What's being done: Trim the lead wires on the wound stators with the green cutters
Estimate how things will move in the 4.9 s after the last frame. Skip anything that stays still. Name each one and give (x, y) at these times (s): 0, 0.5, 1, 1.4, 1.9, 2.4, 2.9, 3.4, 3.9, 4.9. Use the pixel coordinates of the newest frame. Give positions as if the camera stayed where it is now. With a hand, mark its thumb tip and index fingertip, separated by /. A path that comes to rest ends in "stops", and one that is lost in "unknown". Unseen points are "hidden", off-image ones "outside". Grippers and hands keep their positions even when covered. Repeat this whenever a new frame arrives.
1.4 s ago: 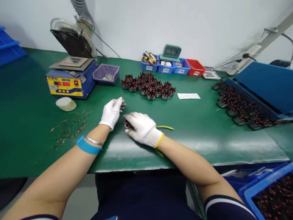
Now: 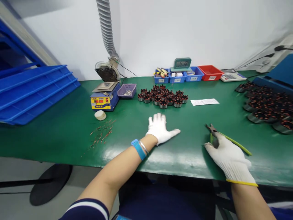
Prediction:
copper-wound stator: (141, 97) (141, 97) (140, 99) (153, 128) (154, 131) (154, 130) (154, 131) (156, 134) (153, 132) (153, 132)
left hand: (179, 131)/(164, 116) (145, 107)/(133, 99) (144, 101)/(134, 91) (152, 134)/(147, 111) (156, 138)/(152, 113) (156, 137)/(149, 112) (158, 138)/(148, 112) (158, 142)/(153, 114) (153, 140)/(151, 113) (152, 127)/(150, 118)
right hand: (206, 140)/(211, 133) (157, 135)/(156, 123) (155, 132)/(154, 123) (162, 131)/(159, 119) (160, 138)/(162, 136) (162, 130)/(164, 132) (162, 126)/(159, 117) (161, 126)/(158, 118) (159, 142)/(157, 123) (161, 136)/(160, 138)

